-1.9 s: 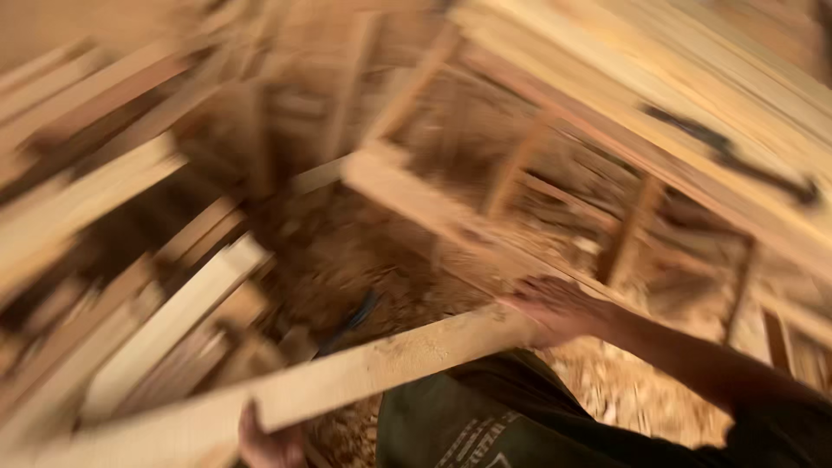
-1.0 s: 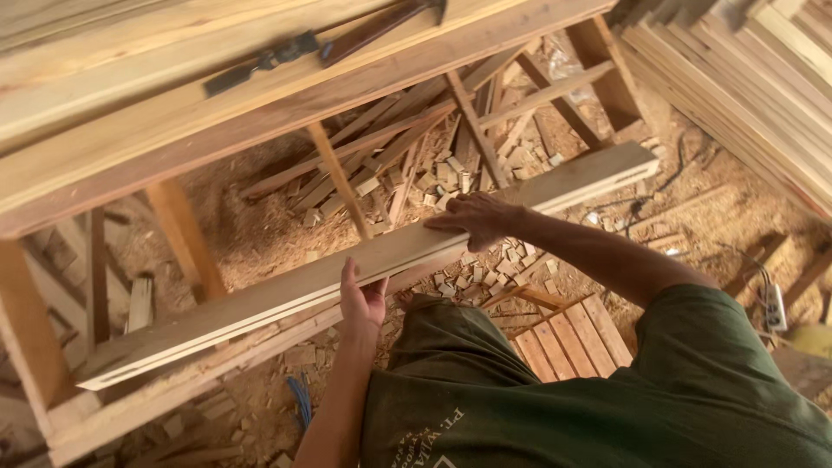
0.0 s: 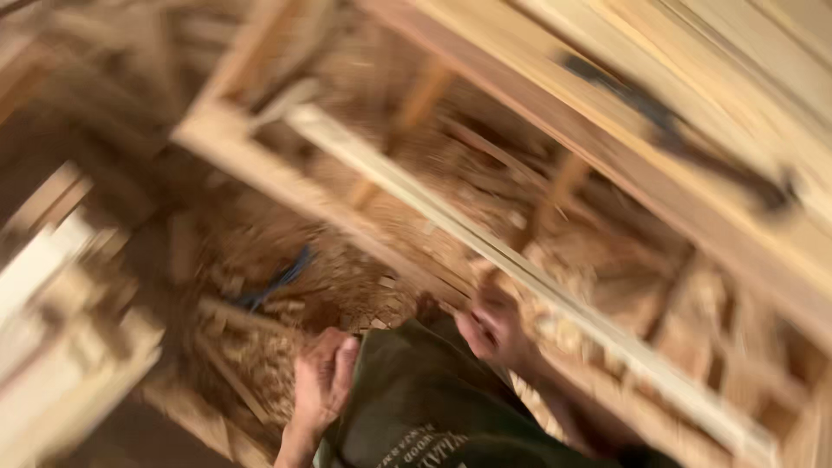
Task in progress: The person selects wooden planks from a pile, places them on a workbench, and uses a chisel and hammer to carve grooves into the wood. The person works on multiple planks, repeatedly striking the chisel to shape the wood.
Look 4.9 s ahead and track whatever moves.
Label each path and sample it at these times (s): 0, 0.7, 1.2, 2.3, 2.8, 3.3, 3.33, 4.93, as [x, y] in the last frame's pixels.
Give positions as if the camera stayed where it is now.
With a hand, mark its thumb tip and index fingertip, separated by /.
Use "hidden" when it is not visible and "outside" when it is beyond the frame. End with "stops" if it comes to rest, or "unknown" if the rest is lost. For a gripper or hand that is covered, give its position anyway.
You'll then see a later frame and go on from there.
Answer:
tan grooved plank: hidden outside outside outside outside outside outside [116, 339]
short board with tenon ends: hidden outside outside outside [2, 397] [53, 411] [49, 411] hidden
left hand: [346, 339]/[350, 344] [140, 354]/[163, 360] [55, 405]/[87, 412] [109, 331]/[64, 343] [117, 343]/[67, 308] [135, 362]/[128, 333] [134, 363]/[127, 332] outside
right hand: [468, 312]/[486, 326] [236, 266]/[245, 262] [115, 262]/[95, 238] [14, 322]/outside [3, 308]/[29, 299] [1, 321]/[22, 323] outside/[20, 322] unknown

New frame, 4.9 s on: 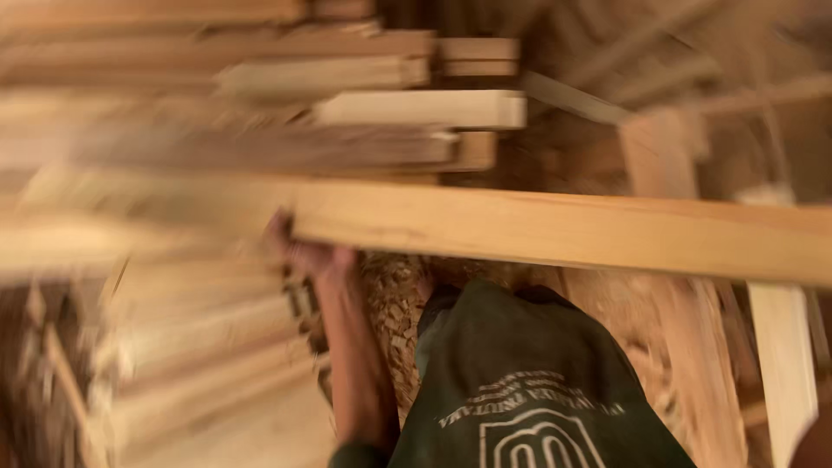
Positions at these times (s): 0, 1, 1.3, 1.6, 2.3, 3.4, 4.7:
pale grooved plank: [783, 351] [783, 351] [783, 351] [783, 351] outside outside outside
tan grooved plank: [429, 221] [660, 364] [662, 393] [641, 398] [734, 137] stops
left hand: [279, 217]/[290, 195] [688, 316]/[677, 296] [701, 362]/[688, 343] [690, 383]/[675, 366] [715, 389]/[709, 370] [800, 354]/outside outside

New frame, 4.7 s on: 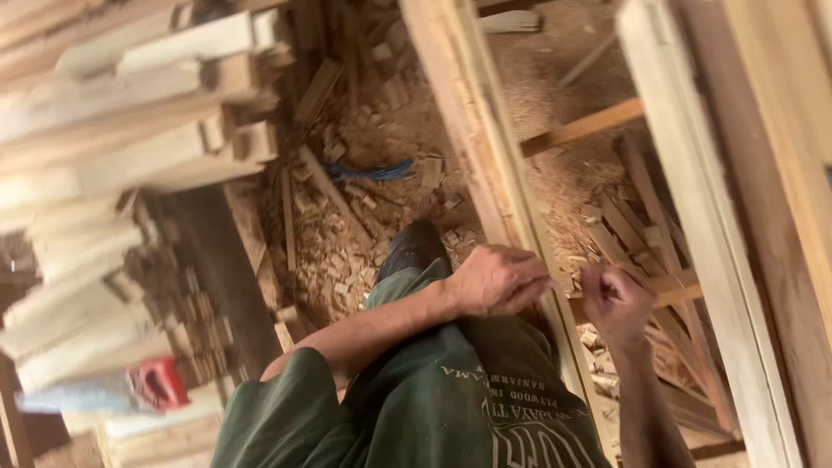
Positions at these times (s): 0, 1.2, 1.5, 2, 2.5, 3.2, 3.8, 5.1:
yellow plank with dark knots: hidden [83, 126] [83, 126] [83, 126] [83, 126] [120, 124] [79, 103] [106, 84]
stacked pinkish and yellow planks: [104, 104] [104, 104] [104, 104] [70, 64] outside outside stops
left hand: [548, 288]/[544, 281] [190, 138]/[198, 153] [146, 156]/[161, 171] [161, 142]/[180, 157] [159, 137]/[179, 150] [163, 161]/[177, 170] [170, 154]/[186, 166] [82, 101]/[86, 78]
right hand: [590, 275]/[595, 294] [245, 43]/[272, 63] [189, 19]/[225, 45] outside/[208, 21] outside [191, 85]/[217, 95] [138, 60]/[184, 72] [532, 32]/[529, 28]

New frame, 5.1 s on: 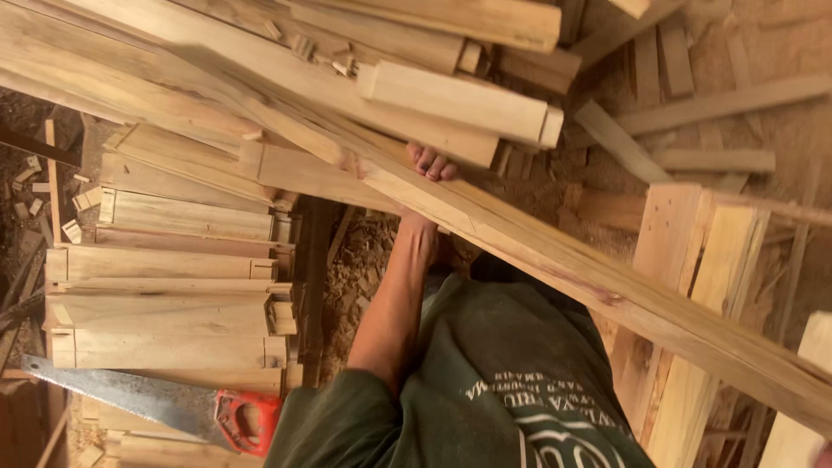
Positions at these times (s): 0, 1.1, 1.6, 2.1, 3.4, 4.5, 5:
yellow plank with dark knots: [481, 221] [578, 434] outside [537, 445] [568, 375] [571, 366] [604, 331]
left hand: [378, 155]/[407, 146] [555, 317]/[551, 349] [545, 291]/[528, 313] [520, 273]/[498, 287] [616, 355]/[604, 367] [590, 280]/[577, 261] [658, 256]/[679, 281]

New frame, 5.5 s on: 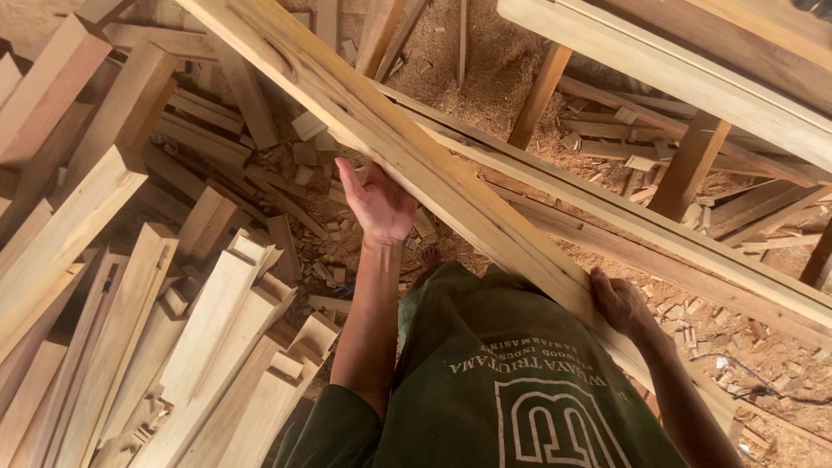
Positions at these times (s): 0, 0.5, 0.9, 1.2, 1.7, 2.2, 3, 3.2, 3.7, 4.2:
yellow plank with dark knots: [449, 202] [445, 196] [446, 209] [435, 193] [435, 218] [483, 290] [507, 219] [610, 166] [749, 228] [696, 376]
left hand: [337, 163]/[390, 133] [324, 147]/[372, 125] [334, 126]/[383, 103] [342, 120]/[400, 104] [378, 144]/[406, 116] [383, 160]/[387, 173] [406, 74]/[462, 50] [505, 133]/[529, 60] [476, 282]/[507, 220] [514, 251]/[536, 203]
right hand: [596, 263]/[596, 307] [577, 278]/[574, 316] [561, 326]/[569, 325] [539, 339]/[569, 318] [549, 350]/[538, 309] [584, 343]/[577, 340] [481, 261]/[556, 218] [543, 224]/[664, 189] [769, 253]/[820, 222] [658, 352]/[650, 343]

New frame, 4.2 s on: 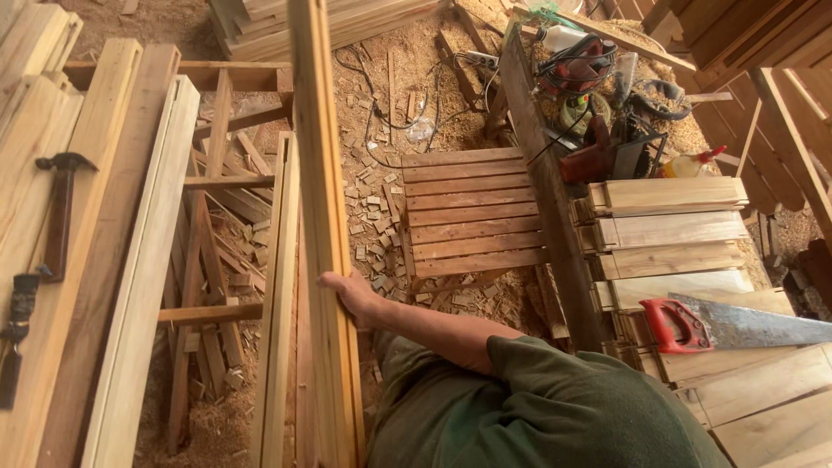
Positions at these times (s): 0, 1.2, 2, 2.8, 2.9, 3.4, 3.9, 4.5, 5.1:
tan grooved plank: [276, 299] [215, 302] [189, 348] [204, 333] stops
yellow plank with dark knots: [325, 247] [310, 245] [290, 265] [253, 295] [239, 292] [225, 302] [228, 306] [257, 301] [270, 269]
left hand: [309, 411]/[253, 420] [260, 346]/[203, 328] [208, 353]/[183, 336] [266, 364]/[254, 365] [254, 380]/[241, 380] [237, 442]/[214, 444] [250, 415]/[231, 423] [272, 367]/[240, 382] [272, 372]/[264, 365]
right hand: [319, 285]/[320, 284] [302, 208]/[304, 210] [273, 224]/[282, 226] [226, 269]/[242, 257] [221, 294]/[215, 282] [232, 275]/[204, 266] [215, 268]/[205, 254] [259, 263]/[243, 249] [260, 228]/[256, 212]

